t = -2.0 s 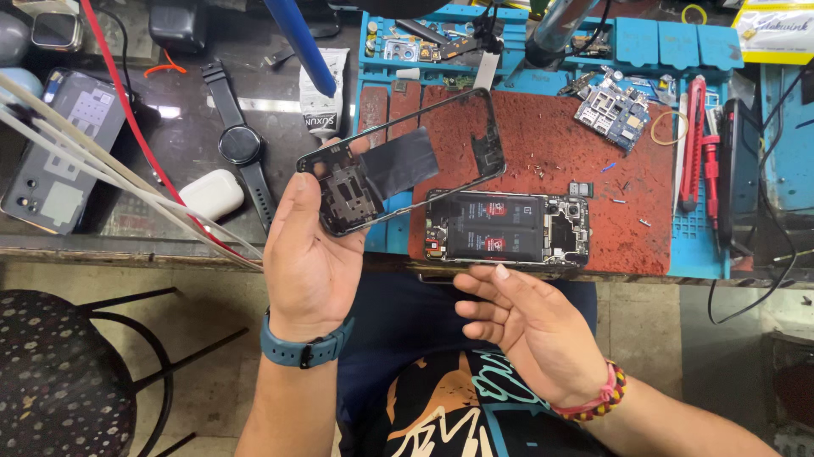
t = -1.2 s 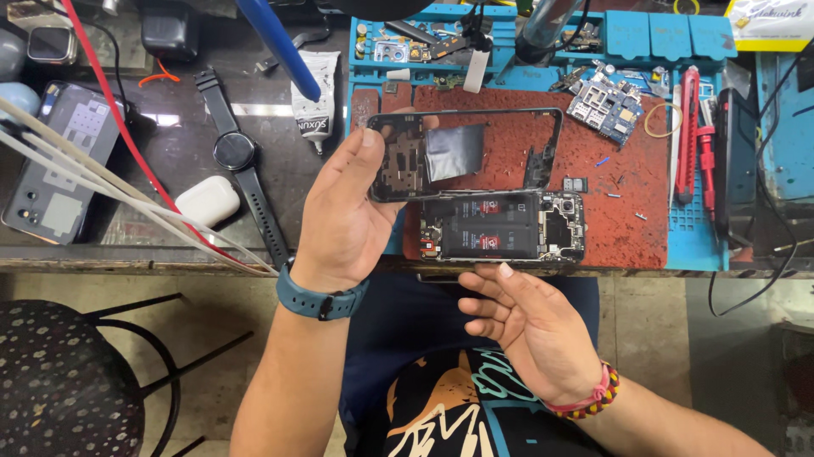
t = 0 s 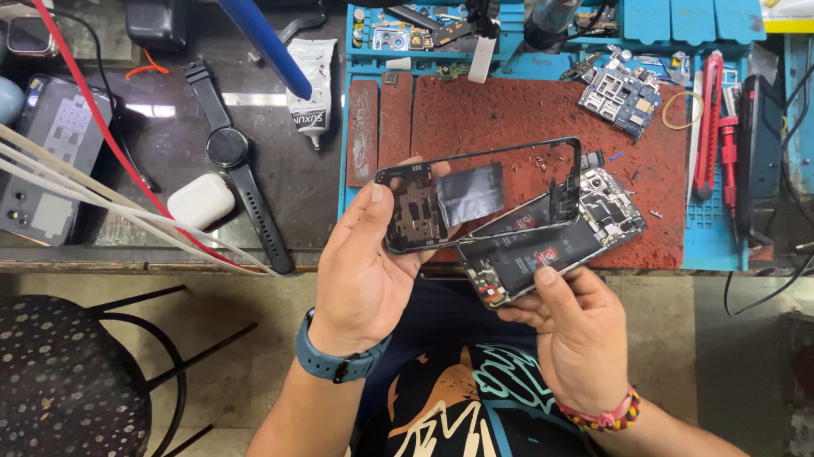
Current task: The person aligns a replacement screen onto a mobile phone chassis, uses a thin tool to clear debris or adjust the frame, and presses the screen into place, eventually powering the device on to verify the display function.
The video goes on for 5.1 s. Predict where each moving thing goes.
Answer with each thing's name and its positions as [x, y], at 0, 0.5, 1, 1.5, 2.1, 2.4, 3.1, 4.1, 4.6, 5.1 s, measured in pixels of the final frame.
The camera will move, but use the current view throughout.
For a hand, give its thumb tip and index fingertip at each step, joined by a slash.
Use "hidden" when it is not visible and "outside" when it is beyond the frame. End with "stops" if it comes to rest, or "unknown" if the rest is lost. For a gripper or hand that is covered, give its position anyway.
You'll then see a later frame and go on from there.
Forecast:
black phone mid-frame: [478, 194] [460, 176] [490, 203] [501, 202] [501, 197] [500, 197] [496, 196] [487, 160] stops
opened phone with replacement screen: [551, 239] [618, 246] [667, 202] [632, 187] [612, 188] [609, 226] [588, 202] [509, 204] stops
left hand: [374, 189]/[417, 166] [353, 182]/[396, 157] [394, 185]/[439, 172] [420, 175]/[462, 168] [442, 180]/[448, 145] [440, 180]/[448, 145] [429, 176]/[450, 147] [404, 161]/[458, 154] [414, 171]/[457, 154] [453, 196]/[465, 158]
right hand: [550, 274]/[533, 270] [629, 291]/[617, 261] [713, 245]/[672, 229] [711, 197]/[621, 190] [700, 201]/[602, 181] [665, 243]/[555, 202] [637, 236]/[661, 165] [543, 211]/[539, 160] [540, 206]/[520, 166] [539, 207]/[517, 167]

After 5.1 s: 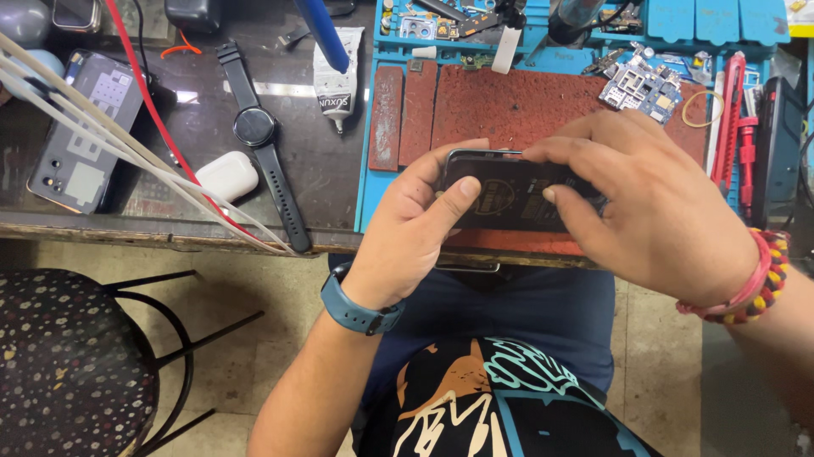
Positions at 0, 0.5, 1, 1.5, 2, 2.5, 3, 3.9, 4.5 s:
black phone mid-frame: [509, 154] hidden hidden hidden hidden hidden hidden hidden [594, 224]
opened phone with replacement screen: [525, 193] [521, 191] [532, 195] [530, 207] [519, 215] [543, 218] [562, 224] [583, 229] [588, 246]
left hand: [475, 182]/[487, 147] [467, 176]/[485, 147] [472, 182]/[491, 155] [493, 220]/[499, 189] [495, 229]/[502, 205] [508, 236]/[515, 211] [519, 239]/[521, 215] [561, 249]/[568, 224] [532, 243]/[557, 221]
right hand: [560, 196]/[540, 156] [550, 190]/[534, 151] [562, 189]/[561, 165] [568, 211]/[558, 186] [541, 227]/[538, 196] [581, 229]/[588, 179] [623, 229]/[626, 207] [592, 234]/[603, 218] [641, 248]/[657, 212]

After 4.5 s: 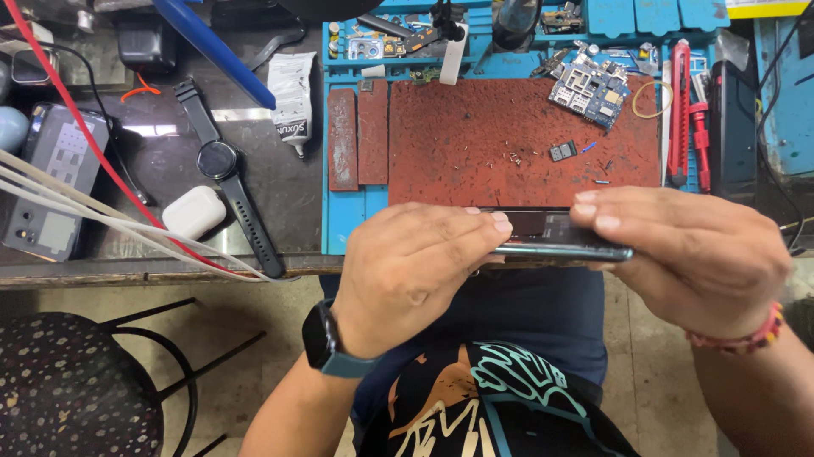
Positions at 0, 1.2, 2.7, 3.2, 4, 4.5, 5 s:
black phone mid-frame: [541, 228] [476, 274] [499, 277] [499, 258] hidden hidden hidden
opened phone with replacement screen: [537, 251] [471, 282] [495, 281] [494, 266] [544, 167] [563, 143] [578, 135]
left hand: [484, 252]/[500, 231] [454, 293]/[479, 284] [426, 265]/[447, 223] [428, 219]/[443, 167] [412, 181]/[442, 138] [439, 174]/[467, 148] [492, 202]/[489, 142]
right hand: [592, 247]/[599, 212] [558, 329]/[556, 295] [561, 279]/[504, 282] [562, 271]/[517, 284] [628, 205]/[608, 181] [677, 141]/[624, 152] [705, 132]/[647, 151]

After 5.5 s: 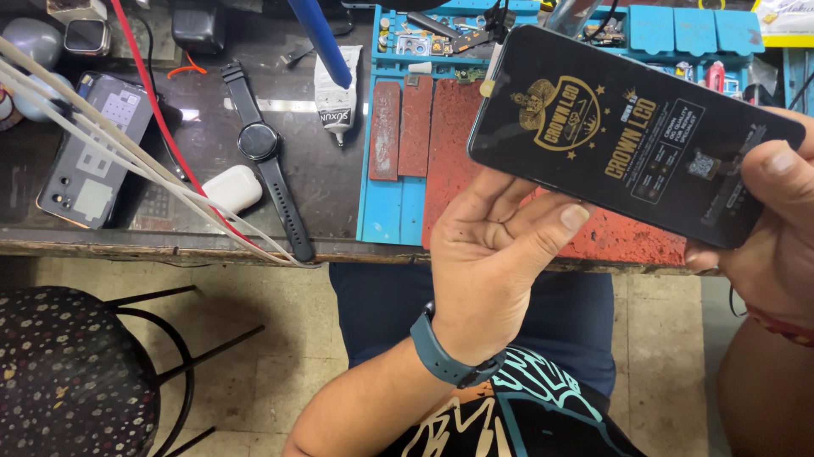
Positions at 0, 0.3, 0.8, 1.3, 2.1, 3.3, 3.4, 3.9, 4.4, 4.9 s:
black phone mid-frame: hidden hidden hidden hidden hidden [486, 231] [476, 252] [481, 288] [497, 277] [492, 272]
opened phone with replacement screen: [631, 137] [628, 138] [626, 141] [623, 142] [623, 138] [483, 236] [474, 255] [477, 290] [493, 279] [488, 274]
left hand: [563, 217]/[543, 153] [569, 221]/[547, 159] [563, 226]/[539, 160] [571, 226]/[539, 155] [564, 223]/[543, 192] [402, 209]/[474, 160] [399, 221]/[474, 167] [417, 234]/[486, 207] [458, 208]/[504, 203] [422, 195]/[508, 201]
right hand: [761, 148]/[689, 167] [757, 149]/[687, 162] [754, 152]/[678, 164] [748, 154]/[679, 164] [755, 155]/[675, 165] [537, 295]/[555, 281] [540, 339]/[526, 307] [555, 342]/[549, 294] [666, 189]/[675, 170] [699, 152]/[715, 138]

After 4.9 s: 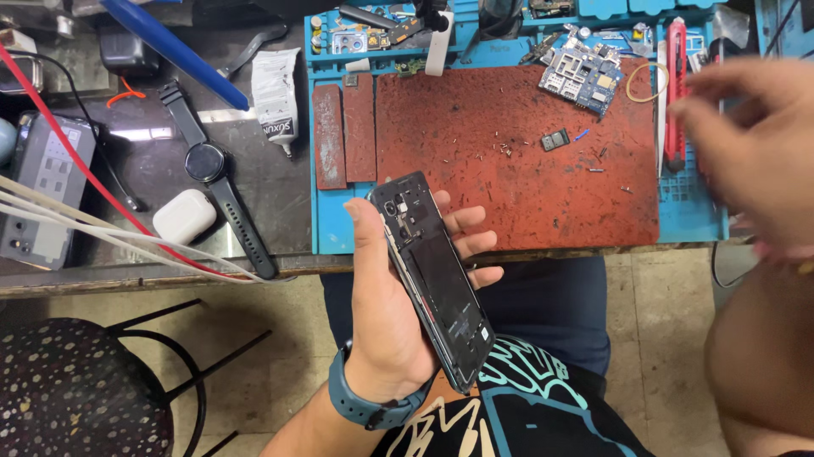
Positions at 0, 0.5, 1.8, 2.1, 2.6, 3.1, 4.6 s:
black phone mid-frame: [434, 278] [434, 276] [444, 278] [444, 279] [445, 281] [440, 284] [453, 269]
opened phone with replacement screen: [430, 281] [430, 278] [440, 281] [441, 281] [441, 284] [436, 287] [449, 272]
metal tweezers: [661, 108] [661, 108] [656, 123] [658, 124] [655, 118] [661, 137] [590, 194]
left hand: [346, 210]/[448, 199] [347, 206]/[445, 198] [368, 205]/[453, 198] [366, 204]/[453, 201] [368, 205]/[452, 201] [360, 210]/[451, 203] [379, 192]/[459, 191]
right hand: [653, 119]/[669, 101] [650, 128]/[677, 90] [635, 112]/[684, 42] [649, 107]/[674, 50] [637, 115]/[685, 77] [633, 90]/[679, 45] [555, 216]/[609, 168]

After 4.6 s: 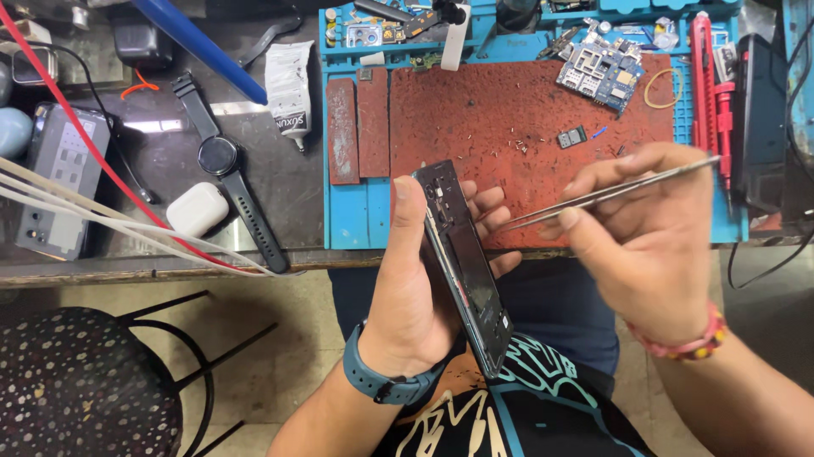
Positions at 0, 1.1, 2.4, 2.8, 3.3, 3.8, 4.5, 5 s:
black phone mid-frame: [466, 267] [466, 269] [465, 273] [480, 296] [500, 323] [504, 356] [504, 381] [501, 371]
opened phone with replacement screen: [462, 269] [462, 271] [461, 276] [476, 298] [500, 323] [504, 356] [504, 381] [501, 371]
metal tweezers: [608, 193] [564, 250] [662, 170] [678, 77] [676, 93] stops
left hand: [394, 187]/[472, 188] [400, 190]/[474, 192] [398, 196]/[478, 197] [419, 215]/[497, 218] [439, 237]/[554, 246] [441, 285]/[533, 295] [461, 312]/[487, 311] [462, 336]/[489, 317]
right hand: [570, 215]/[628, 167] [528, 253]/[565, 231] [639, 178]/[664, 128] [667, 94]/[688, 64] [553, 233]/[520, 218] [543, 279]/[522, 276] [547, 315]/[527, 310] [545, 337]/[530, 333]

